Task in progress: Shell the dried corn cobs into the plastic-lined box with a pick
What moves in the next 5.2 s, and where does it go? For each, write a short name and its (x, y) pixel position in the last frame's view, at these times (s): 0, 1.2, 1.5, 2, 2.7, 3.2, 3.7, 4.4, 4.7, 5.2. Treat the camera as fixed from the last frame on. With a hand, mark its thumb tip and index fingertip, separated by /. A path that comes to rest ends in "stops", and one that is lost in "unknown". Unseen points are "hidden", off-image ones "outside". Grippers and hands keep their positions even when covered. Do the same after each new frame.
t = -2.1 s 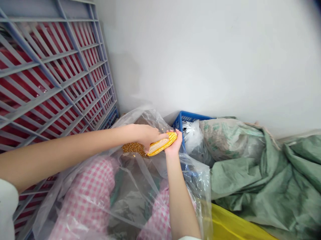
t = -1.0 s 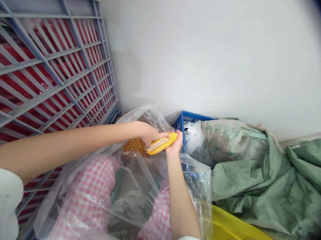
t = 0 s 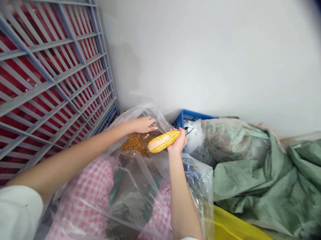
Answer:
dried yellow corn cob: (164, 141) (160, 141) (162, 143) (162, 141) (154, 144) (162, 141) (160, 144) (162, 142) stops
green-handled metal pick: (187, 134) hidden hidden (177, 138) (170, 138) (179, 138) (179, 139) hidden hidden hidden
left hand: (158, 130)/(157, 127) (161, 136)/(158, 139) (161, 137)/(159, 142) (163, 137)/(161, 142) (157, 128)/(159, 141) (159, 135)/(158, 142) (157, 133)/(156, 146) (160, 132)/(161, 142) stops
right hand: (180, 129)/(180, 132) (174, 129)/(174, 132) (173, 131)/(174, 134) (171, 132)/(173, 136) (166, 133)/(168, 137) (174, 133)/(173, 133) (173, 134)/(171, 134) (174, 131)/(173, 133) (176, 130)/(173, 132) (177, 130)/(173, 132)

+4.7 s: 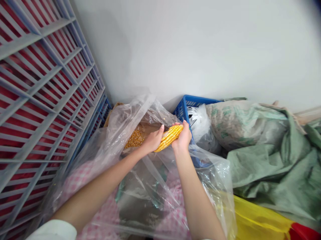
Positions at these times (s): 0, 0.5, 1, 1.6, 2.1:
left hand: (164, 125)/(166, 136) (164, 125)/(166, 136) (165, 125)/(167, 137) (162, 123)/(162, 139) (160, 124)/(160, 139)

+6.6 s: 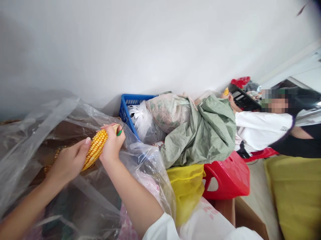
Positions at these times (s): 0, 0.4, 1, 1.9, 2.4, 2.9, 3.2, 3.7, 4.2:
dried yellow corn cob: (93, 151) (90, 153) (92, 150) (91, 151) (101, 146) (95, 150) (97, 147) (93, 152) (95, 153)
green-handled metal pick: (120, 132) (116, 132) (123, 132) hidden hidden hidden hidden hidden (114, 138)
left hand: (90, 142)/(92, 150) (83, 142)/(90, 151) (83, 140)/(90, 147) unknown
right hand: (106, 128)/(111, 127) (103, 130)/(107, 129) (111, 129)/(113, 129) (115, 128)/(116, 128) (120, 127)/(119, 128) (113, 128)/(113, 129) (112, 128)/(114, 129) (111, 130)/(112, 131) (104, 134)/(106, 135)

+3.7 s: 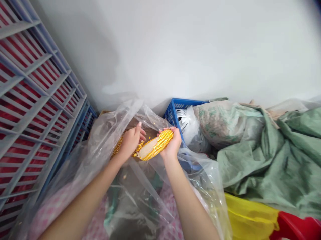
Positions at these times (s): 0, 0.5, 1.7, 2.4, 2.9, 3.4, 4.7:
dried yellow corn cob: (155, 145) (155, 146) (153, 150) (155, 155) (158, 157) (160, 157) (164, 159)
green-handled metal pick: hidden (173, 137) (170, 141) (173, 142) (179, 143) (182, 144) (191, 145)
large clear plastic liner bag: (131, 175) (131, 175) (131, 175) (131, 175) (131, 175) (141, 198) (130, 216)
left hand: (142, 124)/(146, 136) (152, 135)/(153, 147) (149, 139)/(152, 151) (149, 132)/(151, 138) outside outside outside
right hand: (172, 130)/(172, 131) (165, 132)/(166, 132) (163, 135)/(164, 137) (165, 138)/(166, 139) (169, 138)/(171, 140) (173, 139)/(175, 144) (179, 141)/(182, 142)

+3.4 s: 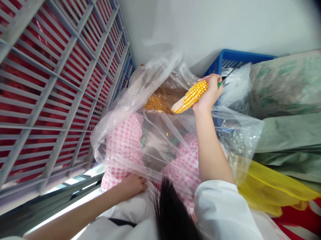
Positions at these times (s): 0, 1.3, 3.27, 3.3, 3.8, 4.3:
dried yellow corn cob: (190, 97) (195, 95) (225, 97) (223, 95) (193, 90) (258, 61)
green-handled metal pick: (221, 83) (233, 80) (273, 78) (264, 75) hidden hidden
large clear plastic liner bag: (166, 130) (159, 130) (147, 113) (147, 112) (154, 106) (162, 97)
left hand: (143, 188)/(142, 189) (107, 178)/(129, 176) (176, 43)/(173, 48) (176, 43)/(173, 48) outside outside
right hand: (211, 78)/(212, 82) (219, 75)/(222, 76) (250, 77)/(250, 79) (243, 73)/(244, 76) (199, 66)/(199, 66) (289, 17)/(307, 3)

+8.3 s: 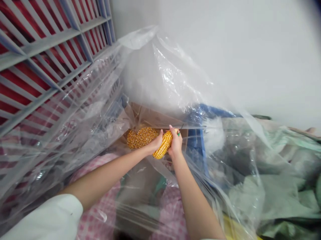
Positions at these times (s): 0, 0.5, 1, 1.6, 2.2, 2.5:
green-handled metal pick: (179, 134) (184, 137) (186, 138) (188, 137) (187, 136) (185, 140)
left hand: (164, 130)/(173, 137) (164, 133)/(171, 142) (155, 130)/(160, 138) (165, 132)/(167, 143) (168, 131)/(167, 144) unknown
right hand: (172, 127)/(173, 131) (176, 130)/(178, 132) (179, 131)/(181, 133) (181, 129)/(182, 131) (181, 131)/(182, 132) (178, 134)/(179, 135)

